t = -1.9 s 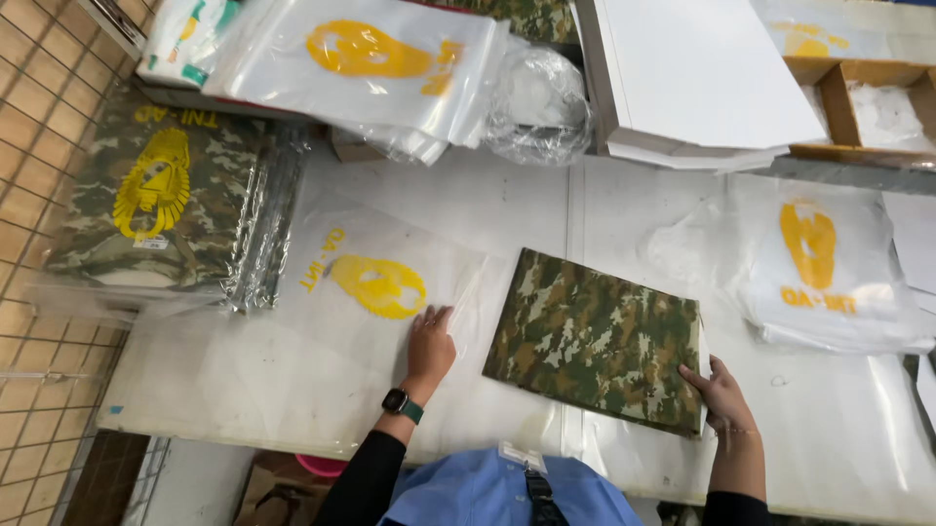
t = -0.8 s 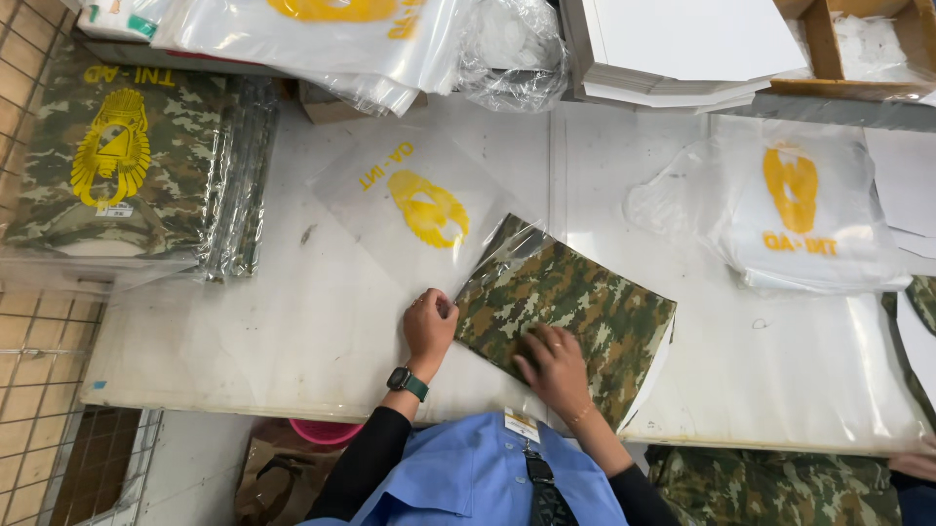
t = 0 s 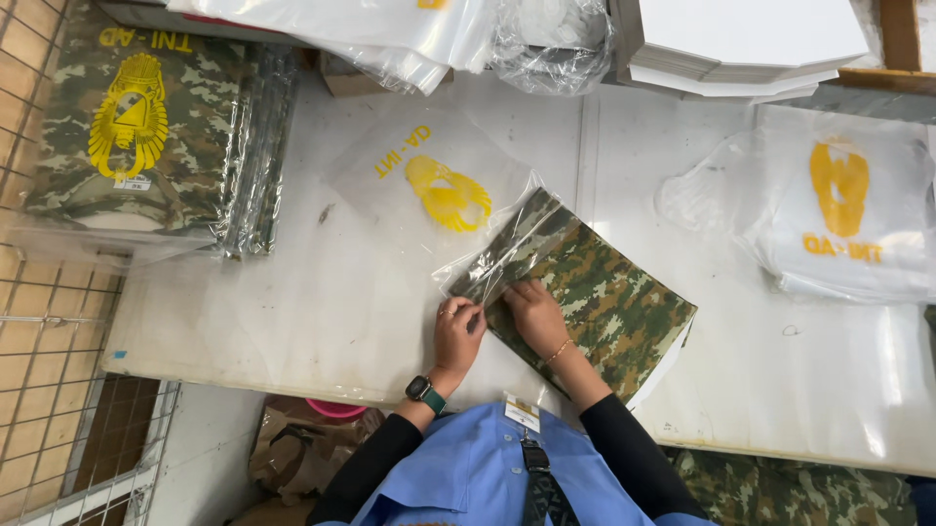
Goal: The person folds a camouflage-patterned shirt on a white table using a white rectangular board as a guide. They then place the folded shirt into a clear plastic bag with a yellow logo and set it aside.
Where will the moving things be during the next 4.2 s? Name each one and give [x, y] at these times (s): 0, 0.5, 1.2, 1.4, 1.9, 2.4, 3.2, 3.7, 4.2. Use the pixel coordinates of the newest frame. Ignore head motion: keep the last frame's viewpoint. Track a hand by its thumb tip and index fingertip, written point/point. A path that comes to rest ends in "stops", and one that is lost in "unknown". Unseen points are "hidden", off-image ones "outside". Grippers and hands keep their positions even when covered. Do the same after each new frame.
folded camouflage shirt: [578, 297] [571, 300] [575, 304] [575, 307] [569, 308] [522, 311] [524, 308] [535, 242] [535, 278]
clear plastic bag with yellow logo: [442, 194] [439, 189] [441, 193] [441, 196] [440, 194] [507, 173] [525, 300] [535, 242] [535, 278]
left hand: [478, 319]/[482, 317] [475, 317]/[479, 316] [475, 316]/[480, 318] [475, 319]/[479, 321] [474, 322]/[481, 322] [441, 254]/[447, 252] [440, 420]/[441, 422] [456, 319]/[456, 325] [453, 369]/[455, 373]
right hand: [509, 306]/[508, 304] [564, 267]/[567, 268] [637, 499]/outside [638, 383]/[647, 385] [546, 249]/[541, 225] [587, 258]/[584, 245] [589, 441]/[586, 417] [622, 349]/[621, 330] [616, 389]/[604, 375]

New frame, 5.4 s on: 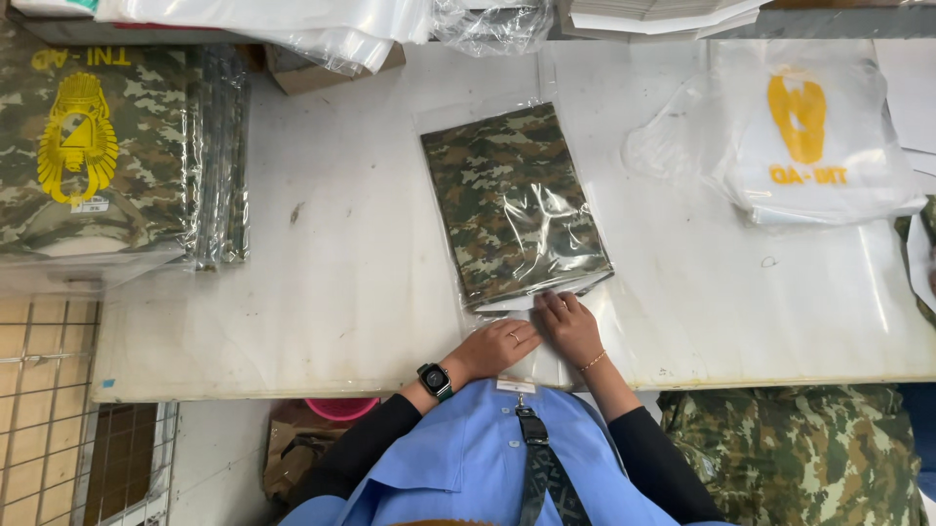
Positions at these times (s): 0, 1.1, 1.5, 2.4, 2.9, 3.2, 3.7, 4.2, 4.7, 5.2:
folded camouflage shirt: [515, 205] [507, 175] [507, 168] [563, 267] [471, 248] [478, 239] [273, 225] [74, 175] [26, 150] [87, 146]
clear plastic bag with yellow logo: [515, 209] [507, 183] [507, 174] [564, 266] [468, 253] [475, 243] [269, 228] [67, 174] [14, 149] [79, 143]
left hand: [532, 352]/[535, 347] [517, 370]/[534, 334] [440, 295]/[467, 272] [403, 341]/[510, 334] [397, 306]/[396, 312] [439, 307]/[409, 322] [245, 335]/[237, 339] [68, 273]/[16, 269] outside [75, 240]/[36, 259]
right hand: [542, 317]/[539, 309] [523, 289]/[519, 283] [614, 277]/[608, 269] [679, 142]/[673, 142] [406, 319]/[383, 296] [531, 288]/[525, 271] [550, 286]/[551, 287] [554, 279]/[554, 285] [557, 283]/[554, 287] [551, 289]/[547, 286]

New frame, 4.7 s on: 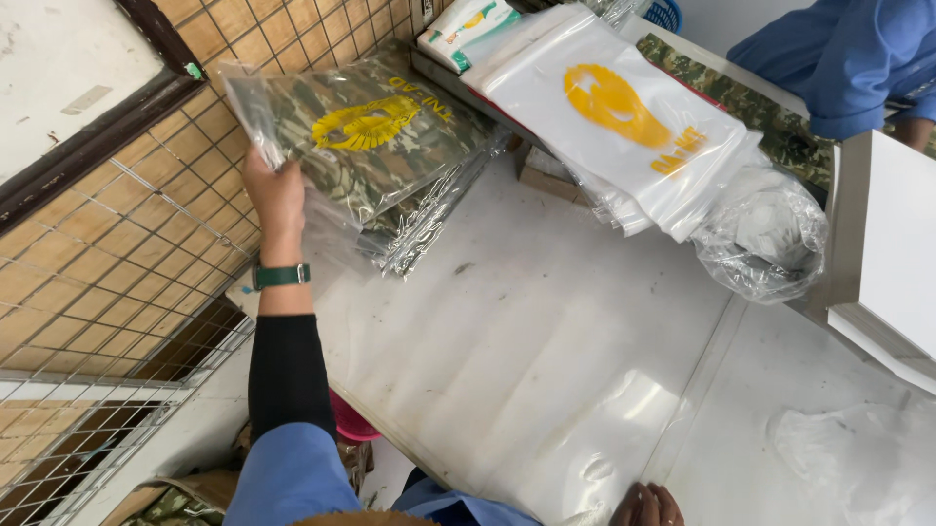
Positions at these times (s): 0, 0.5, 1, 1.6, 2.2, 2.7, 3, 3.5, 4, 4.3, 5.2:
camouflage T-shirt: hidden hidden hidden outside outside outside outside outside outside outside [672, 462]
left hand: [294, 168]/[284, 141] [327, 188]/[296, 183] [502, 364]/[511, 336] [554, 488]/[579, 479] [553, 485]/[576, 483] [551, 485]/[574, 483] [550, 485]/[571, 485] [546, 485]/[566, 489] [593, 473]/[609, 471] [588, 419]/[606, 415] [546, 334]/[544, 338]
right hand: [644, 493]/[640, 495] [640, 497]/[639, 493] [636, 504]/[639, 490] outside outside outside outside outside outside outside outside/[738, 484]

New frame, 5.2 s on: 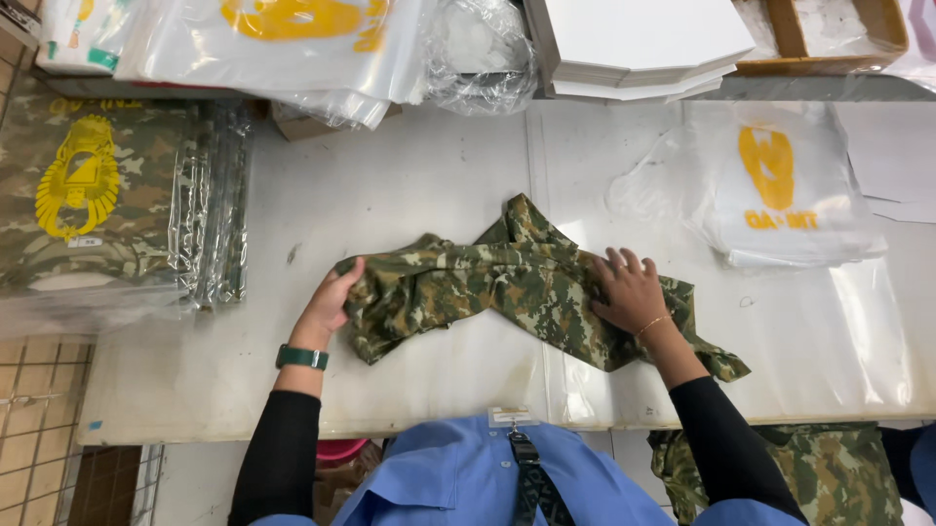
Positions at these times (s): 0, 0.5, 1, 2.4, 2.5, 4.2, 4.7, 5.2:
camouflage T-shirt: [519, 289] [399, 388] [359, 242] [459, 246] [465, 250] [436, 309] [462, 311] [458, 302]
left hand: [367, 264]/[374, 268] [76, 367]/[80, 371] outside [315, 369]/[309, 366] [304, 369]/[300, 368] [68, 374]/[66, 379] [376, 339]/[368, 316] [358, 324]/[354, 301]
right hand: [595, 314]/[594, 267] [812, 297]/[802, 280] [880, 204]/[864, 200] [667, 354]/[673, 357] [686, 347]/[687, 350] unknown

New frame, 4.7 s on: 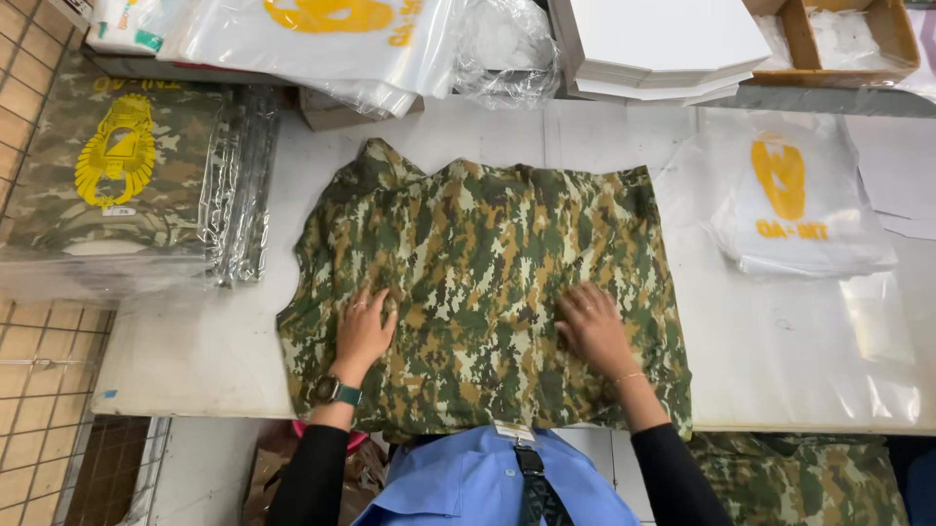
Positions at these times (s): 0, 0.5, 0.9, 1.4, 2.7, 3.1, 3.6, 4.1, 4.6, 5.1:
camouflage T-shirt: [483, 300] [478, 297] [489, 299] [493, 272] [484, 273] [474, 261] [473, 284] [479, 265] [471, 272] [468, 263]
left hand: [397, 324]/[389, 302] [377, 311]/[374, 288] [426, 219]/[435, 199] [441, 195]/[435, 186] [460, 208]/[465, 192] [400, 190]/[405, 179] [330, 188]/[328, 168] [421, 164]/[426, 152] [423, 165]/[411, 154] [370, 198]/[360, 182]
right hand: [563, 333]/[564, 311] [531, 359]/[520, 330] [646, 207]/[655, 204] [636, 199]/[649, 197] [585, 197]/[588, 190] [600, 187]/[602, 164] [629, 187]/[627, 172] [651, 154]/[658, 162] [634, 182]/[639, 173] [602, 192]/[609, 172]

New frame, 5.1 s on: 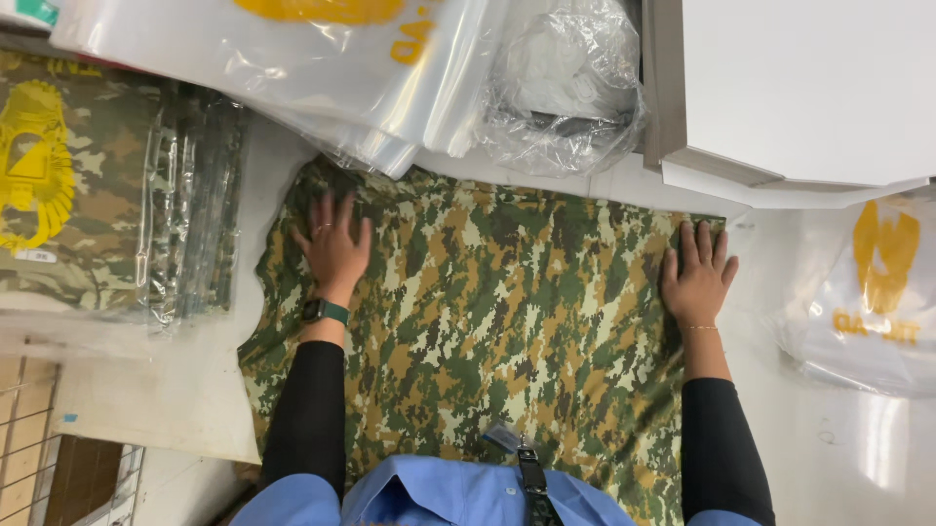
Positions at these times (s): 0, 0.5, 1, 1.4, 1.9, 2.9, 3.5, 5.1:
camouflage T-shirt: [483, 321] [482, 333] [483, 341] [486, 348] [480, 349] [482, 339] stops
left hand: [371, 229]/[361, 204] [356, 370]/[352, 343] [351, 407]/[343, 377] [352, 407]/[344, 377] [348, 409]/[340, 378] [430, 240]/[434, 213] [425, 231]/[432, 211] [455, 215]/[462, 190]
right hand: [666, 259]/[680, 232] [726, 369]/[733, 359] [682, 414]/[700, 419] [669, 513]/[687, 489] [560, 447]/[565, 418] [727, 231]/[724, 239] [713, 234]/[716, 237] [545, 264]/[549, 237]

